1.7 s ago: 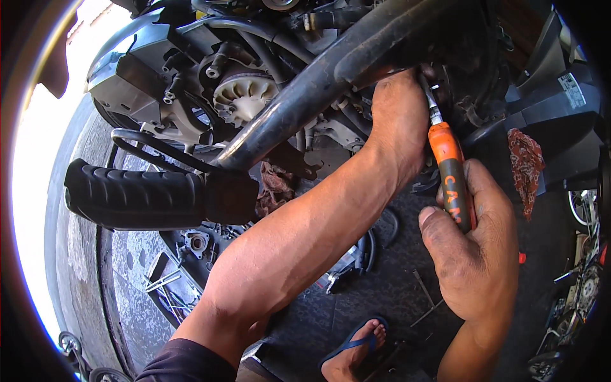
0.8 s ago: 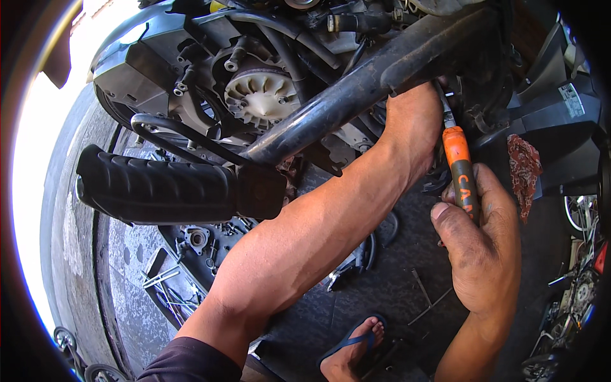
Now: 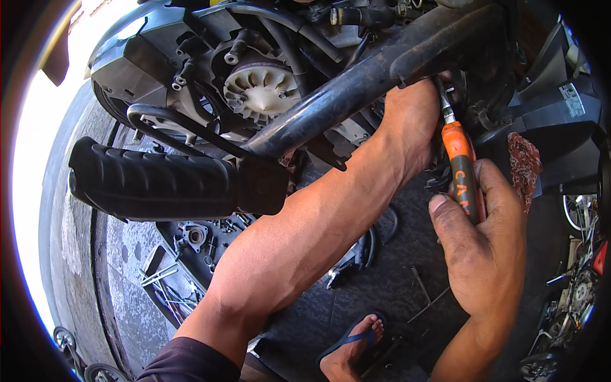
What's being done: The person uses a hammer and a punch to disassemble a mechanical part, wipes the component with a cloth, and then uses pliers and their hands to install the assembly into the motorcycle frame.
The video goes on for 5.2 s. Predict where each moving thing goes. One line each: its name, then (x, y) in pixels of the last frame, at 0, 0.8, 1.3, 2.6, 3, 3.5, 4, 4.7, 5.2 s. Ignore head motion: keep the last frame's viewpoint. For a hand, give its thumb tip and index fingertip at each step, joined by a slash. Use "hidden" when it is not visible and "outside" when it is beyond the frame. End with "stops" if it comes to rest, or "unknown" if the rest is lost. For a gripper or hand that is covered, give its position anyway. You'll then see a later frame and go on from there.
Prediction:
orange-handled pliers: (457, 151) (468, 152) (459, 155) (399, 300) stops
metal water pump assembly: hidden hidden hidden (329, 281) (329, 281) (340, 279) (318, 303) (299, 350) (291, 337)
left hand: (430, 63)/(446, 75) (434, 55)/(445, 63) (430, 84)/(435, 98) (284, 265)/(280, 265) (249, 286)/(255, 288) (275, 280)/(280, 273) (303, 273)/(342, 263) (284, 296)/(337, 289) (271, 318)/(317, 273)
right hand: (443, 199)/(455, 199) (459, 216)/(455, 195) (451, 215)/(454, 207) (406, 311)/(421, 294) (366, 294)/(379, 261) (330, 293)/(351, 261) (314, 327)/(347, 262) (305, 358)/(339, 338) (332, 356)/(361, 303)

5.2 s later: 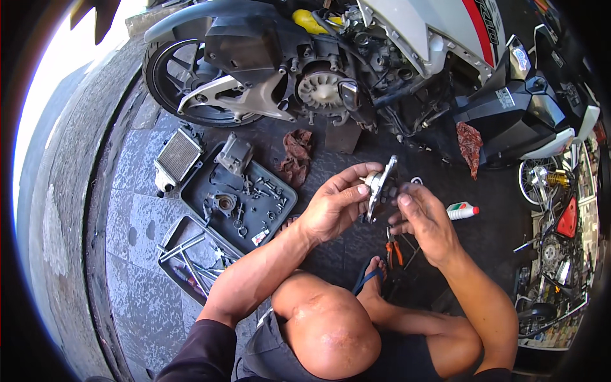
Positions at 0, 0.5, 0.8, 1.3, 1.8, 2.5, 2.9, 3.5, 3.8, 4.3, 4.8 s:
metal water pump assembly: (381, 188) (364, 191) (370, 194) (368, 168) (383, 153) (384, 153) (398, 153) (401, 140) (405, 118) (421, 129) (413, 109)
left hand: (366, 186)/(379, 166) (343, 188)/(363, 166) (348, 189)/(366, 169) (355, 173)/(364, 150) (370, 157)/(371, 137) (381, 131)/(389, 131) (385, 147)/(394, 145) (393, 140)/(393, 128) (398, 115)/(402, 114) (410, 104)/(414, 92) (404, 111)/(408, 101)
right hand: (400, 196)/(396, 189) (393, 198)/(384, 184) (400, 194)/(389, 189) (367, 185)/(385, 166) (377, 166)/(392, 149) (391, 161)/(407, 151) (391, 166)/(405, 165) (397, 147)/(400, 143) (383, 140)/(402, 130) (423, 136)/(418, 129) (420, 127)/(418, 121)

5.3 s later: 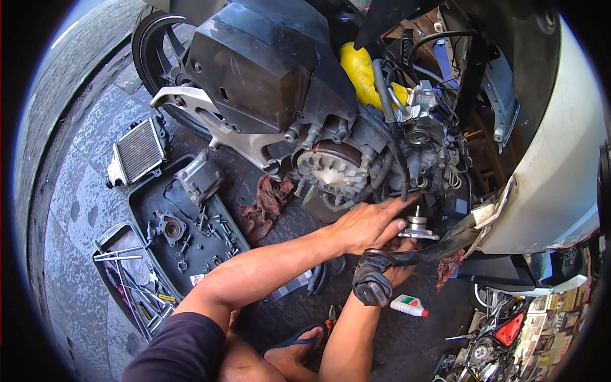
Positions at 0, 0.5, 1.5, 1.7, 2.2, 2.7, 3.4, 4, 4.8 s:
metal water pump assembly: (417, 230) (428, 212) (427, 203) (426, 203) (431, 203) stops
left hand: (402, 226)/(412, 196) (393, 227)/(399, 209) (392, 224)/(399, 208) (391, 223)/(397, 204) (389, 222)/(396, 203) (397, 226)/(414, 196) (408, 223)/(420, 192) (402, 227)/(412, 192) (390, 225)/(398, 205)
right hand: (403, 237)/(404, 225) (430, 217)/(419, 212) (429, 195)/(438, 201) (422, 191)/(438, 200) (424, 193)/(438, 195) (427, 191)/(440, 192) (427, 192)/(441, 194) (424, 188)/(441, 189) (423, 188)/(443, 191)

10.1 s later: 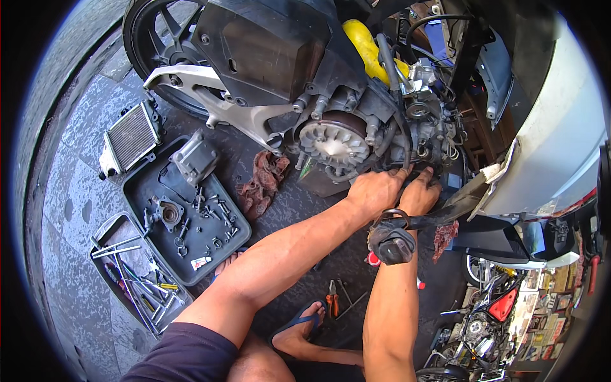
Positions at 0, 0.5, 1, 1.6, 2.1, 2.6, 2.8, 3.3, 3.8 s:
left hand: (399, 194)/(405, 163) (398, 193)/(404, 168) (396, 193)/(401, 168) (385, 198)/(389, 177) (405, 169)/(409, 180) (412, 159)/(418, 174) (413, 165)/(418, 176) (419, 164)/(420, 170) (418, 162)/(420, 173)
right hand: (430, 169)/(427, 175) (431, 165)/(427, 171) (429, 166)/(436, 172) (418, 167)/(431, 169) (416, 162)/(432, 163) (419, 160)/(430, 163) (422, 162)/(433, 163) (428, 160)/(435, 165) (426, 160)/(437, 160)

